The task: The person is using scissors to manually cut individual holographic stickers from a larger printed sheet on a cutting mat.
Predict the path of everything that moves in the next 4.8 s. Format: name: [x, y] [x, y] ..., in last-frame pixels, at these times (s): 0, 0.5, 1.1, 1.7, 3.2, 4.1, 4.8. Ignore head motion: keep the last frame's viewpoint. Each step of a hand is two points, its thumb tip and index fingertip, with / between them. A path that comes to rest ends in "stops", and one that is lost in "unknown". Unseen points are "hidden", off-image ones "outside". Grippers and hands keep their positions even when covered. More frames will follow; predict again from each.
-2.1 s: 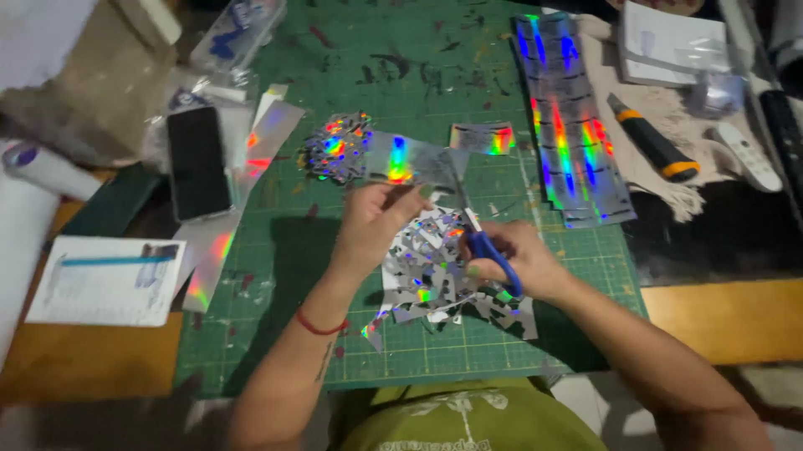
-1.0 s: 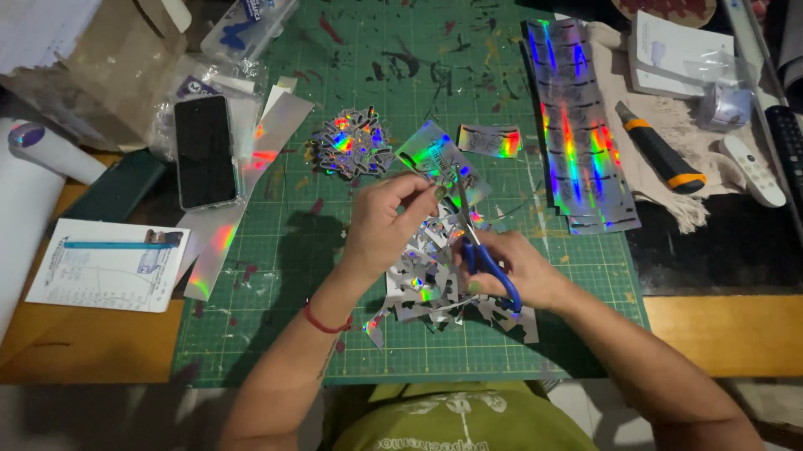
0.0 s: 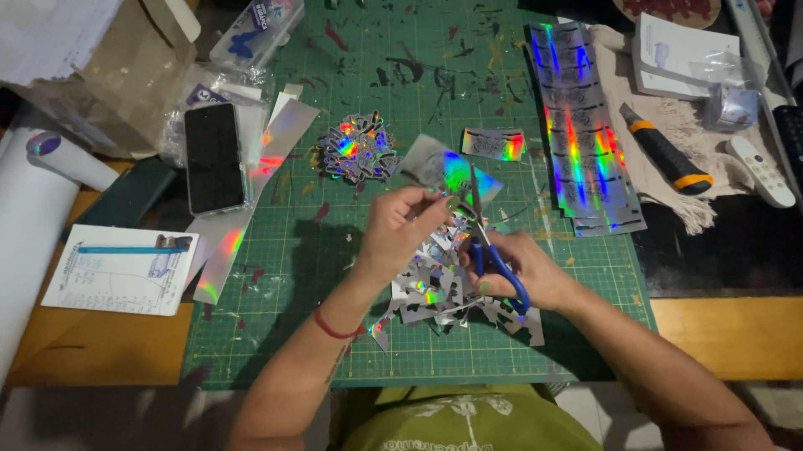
holographic printed sticker piece: [452, 173] [442, 195] [439, 195] [439, 192] [446, 204] stops
left hand: [454, 202]/[451, 214] [460, 214]/[458, 223] [460, 212]/[456, 223] [453, 213]/[447, 223] [459, 211]/[459, 217] [456, 211]/[454, 220] [468, 212]/[465, 235]
right hand: [470, 289]/[465, 271] [493, 293]/[466, 272] [478, 287]/[474, 269] [493, 288]/[488, 271] [485, 282]/[472, 267] [495, 283]/[484, 268] [485, 282]/[475, 270]

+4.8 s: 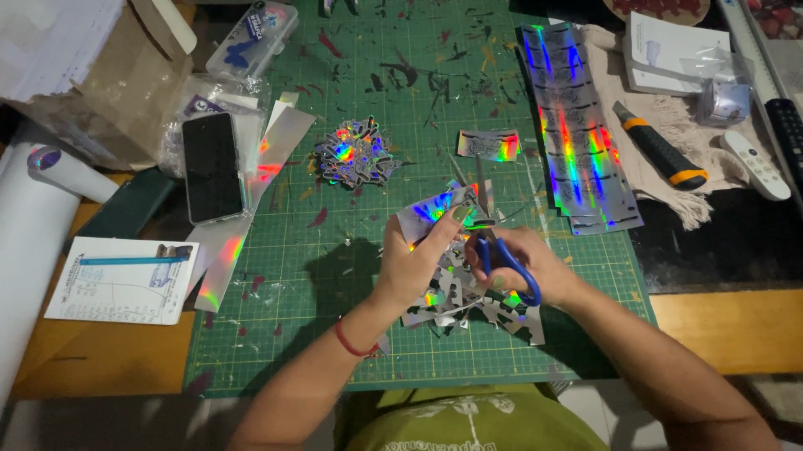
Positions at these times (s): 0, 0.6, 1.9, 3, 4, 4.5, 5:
blue-handled scissors: [491, 236] [505, 226] [494, 236] [507, 222] [481, 243] [482, 247] [487, 238]
holographic printed sticker piece: [442, 210] [446, 201] [470, 233] [456, 193] [435, 222] [429, 226] [430, 212]
left hand: [463, 214]/[462, 237] [446, 218]/[447, 198] [469, 218]/[466, 236] [414, 198]/[440, 162] [427, 210]/[433, 209] [427, 214]/[427, 203] [432, 202]/[419, 173]
right hand: [483, 283]/[473, 271] [503, 276]/[507, 265] [477, 283]/[486, 276] [496, 259]/[493, 260] [474, 283]/[480, 271] [478, 287]/[489, 280] [482, 281]/[488, 277]

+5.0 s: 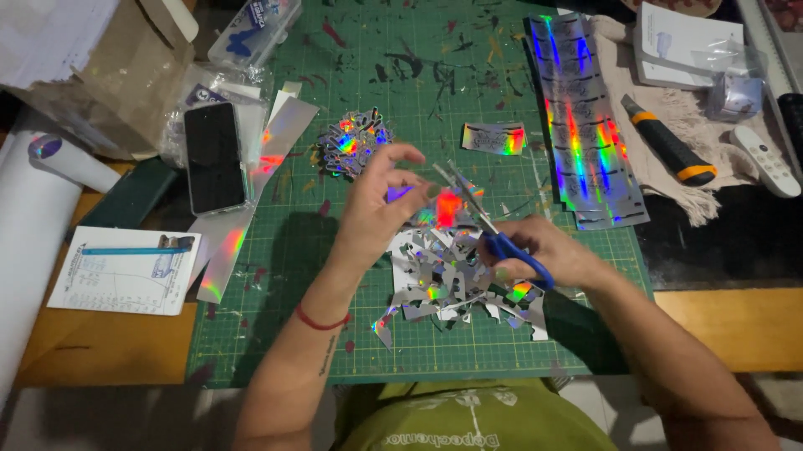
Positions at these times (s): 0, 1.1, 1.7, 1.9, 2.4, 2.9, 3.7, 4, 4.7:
holographic printed sticker piece: [434, 204] [456, 201] [450, 196] [438, 182] [434, 164] [438, 154] [464, 158] [474, 159] [484, 164]
left hand: [437, 195]/[424, 165] [481, 209]/[482, 229] [465, 199]/[458, 227] [452, 192]/[448, 215] [434, 180]/[429, 204] [439, 185]/[435, 207] [450, 192]/[442, 213] stops
right hand: [486, 276]/[492, 271] [488, 276]/[473, 265] [486, 272]/[485, 262] [486, 276]/[487, 267] [476, 287]/[484, 275] [470, 277]/[483, 271] [473, 275]/[478, 261] [475, 280]/[483, 265] [473, 281]/[476, 266]

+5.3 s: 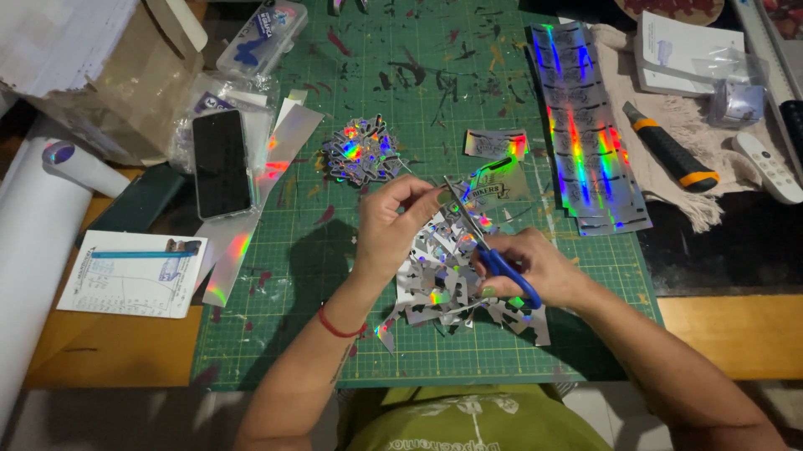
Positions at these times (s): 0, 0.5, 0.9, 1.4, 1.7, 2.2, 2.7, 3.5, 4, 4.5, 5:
blue-handled scissors: [483, 244] [495, 239] [498, 237] [499, 237] [497, 241] [498, 236] [497, 239] [495, 235] [490, 236] stops
holographic printed sticker piece: [489, 187] [473, 180] [474, 182] [470, 180] [459, 195] [468, 212] [475, 218] [462, 205] [446, 196] stops
left hand: [450, 193]/[444, 206] [473, 218]/[456, 236] [470, 219]/[450, 240] [468, 217]/[447, 239] [452, 206]/[445, 229] [467, 233]/[463, 247] [483, 229]/[488, 261] [468, 213]/[451, 240] [441, 210]/[424, 242] [455, 200]/[437, 237] [452, 199]/[441, 224]
right hand: [477, 293]/[486, 280] [485, 288]/[476, 276] [499, 291]/[488, 281] [488, 287]/[490, 275] [498, 285]/[504, 273] [502, 288]/[488, 282] [488, 286]/[477, 280] [484, 282]/[484, 268] [482, 288]/[486, 274] [478, 291]/[484, 276] [476, 291]/[484, 278]

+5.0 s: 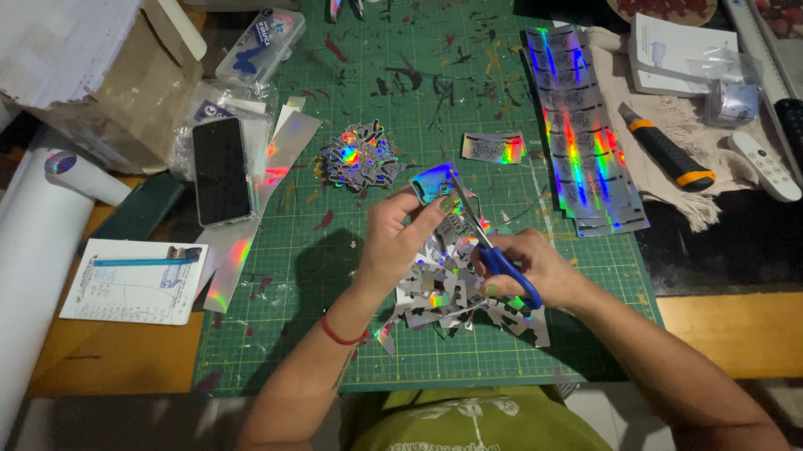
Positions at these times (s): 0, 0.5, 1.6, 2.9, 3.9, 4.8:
holographic printed sticker piece: [443, 197] [449, 197] [470, 214] [459, 206] [459, 207] [469, 200]
left hand: [448, 202]/[438, 228] [439, 199]/[434, 220] [466, 227]/[462, 252] [451, 218]/[442, 239] [452, 204]/[439, 231] [443, 200]/[442, 218]

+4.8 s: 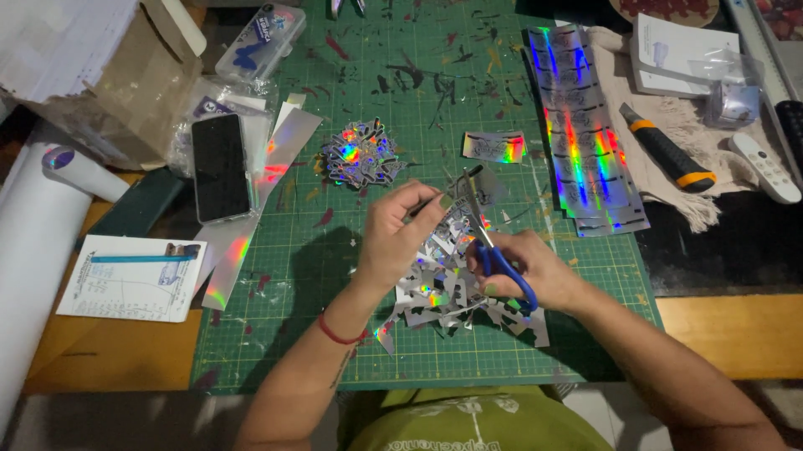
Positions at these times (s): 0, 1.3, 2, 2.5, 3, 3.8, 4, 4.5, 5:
holographic printed sticker piece: [472, 198] [474, 207] [478, 213] [464, 225] [471, 229] [487, 234] [494, 234] [495, 226] [504, 220]
left hand: [445, 198]/[444, 216] [470, 220]/[467, 236] [474, 225]/[463, 245] [449, 204]/[442, 216] [454, 204]/[440, 222] [462, 211]/[455, 229] [460, 211]/[453, 230] [470, 218]/[456, 239] [480, 222]/[474, 250]
right hand: [474, 290]/[473, 275] [491, 285]/[472, 278] [486, 288]/[479, 280] [478, 292]/[487, 280] [479, 294]/[494, 282] [480, 295]/[480, 286] [484, 297]/[482, 292] [473, 280]/[471, 277] [463, 275]/[481, 285]

